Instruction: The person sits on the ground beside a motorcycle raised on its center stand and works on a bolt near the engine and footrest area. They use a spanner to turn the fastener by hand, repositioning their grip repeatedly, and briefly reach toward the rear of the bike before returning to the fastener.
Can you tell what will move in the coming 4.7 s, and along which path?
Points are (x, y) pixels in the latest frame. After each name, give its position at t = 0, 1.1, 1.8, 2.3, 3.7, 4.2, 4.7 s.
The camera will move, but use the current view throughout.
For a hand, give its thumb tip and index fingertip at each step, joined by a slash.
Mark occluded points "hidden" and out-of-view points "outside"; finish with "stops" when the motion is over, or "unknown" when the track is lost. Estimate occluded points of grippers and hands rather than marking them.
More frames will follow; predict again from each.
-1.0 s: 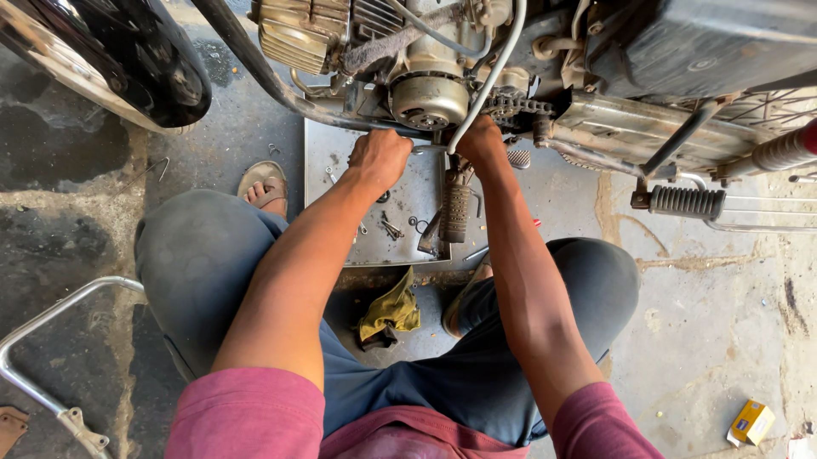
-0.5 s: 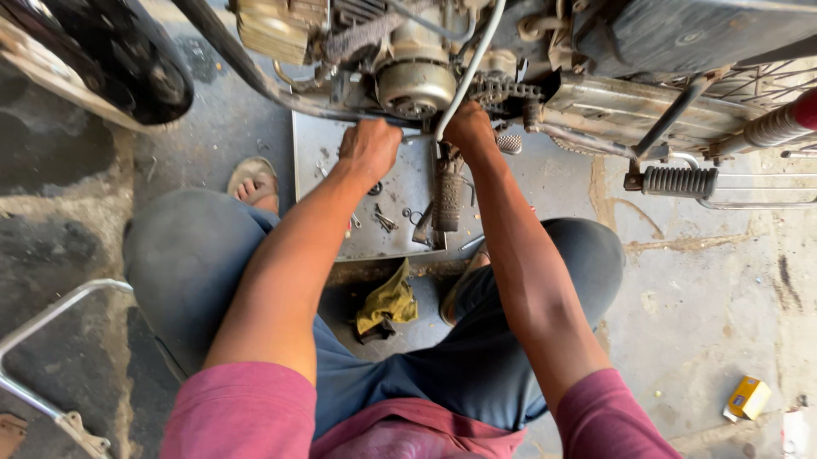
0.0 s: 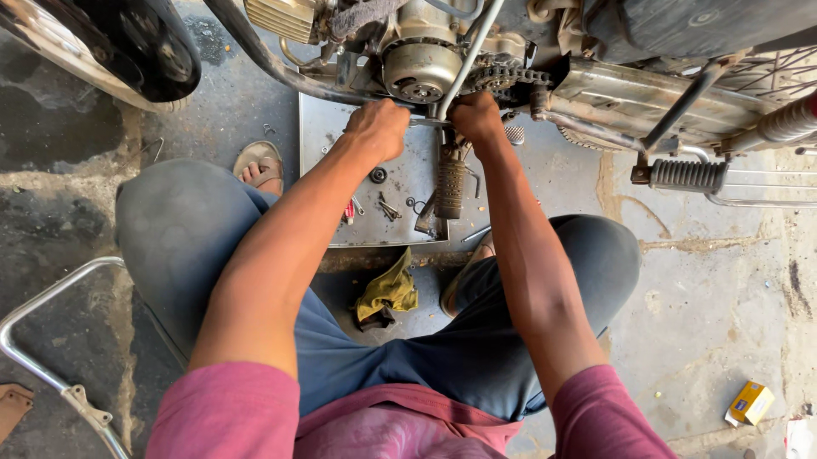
small steel spanner: hidden (476, 100) (471, 130) (466, 131) (474, 132) hidden hidden
left hand: (388, 139)/(394, 133) (488, 148)/(492, 117) (436, 143)/(420, 126) (442, 148)/(433, 132) (446, 149)/(435, 123) stops
right hand: (449, 109)/(452, 112) (482, 133)/(488, 103) (486, 134)/(487, 128) (475, 129)/(476, 124) (489, 132)/(487, 122) (474, 138)/(466, 132) (467, 140)/(462, 132)

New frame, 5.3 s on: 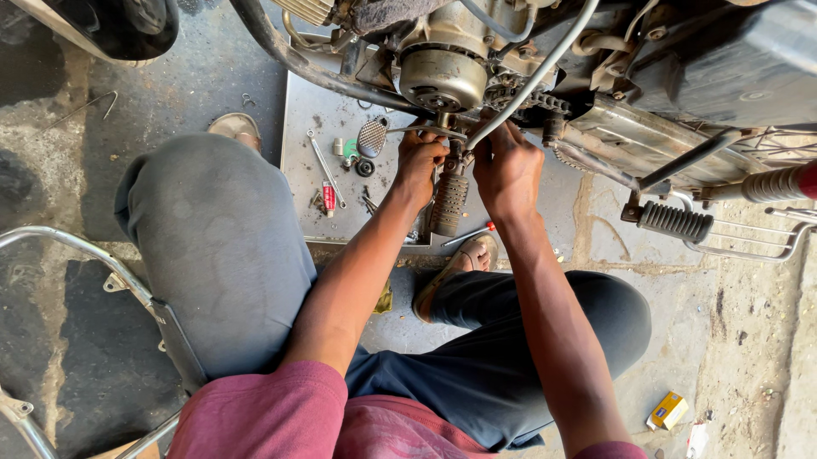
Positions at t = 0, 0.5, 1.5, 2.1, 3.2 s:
right hand: (485, 134)/(478, 120) (507, 110)/(505, 86) (488, 147)/(490, 136) (483, 160)/(476, 147) (479, 160)/(475, 154)

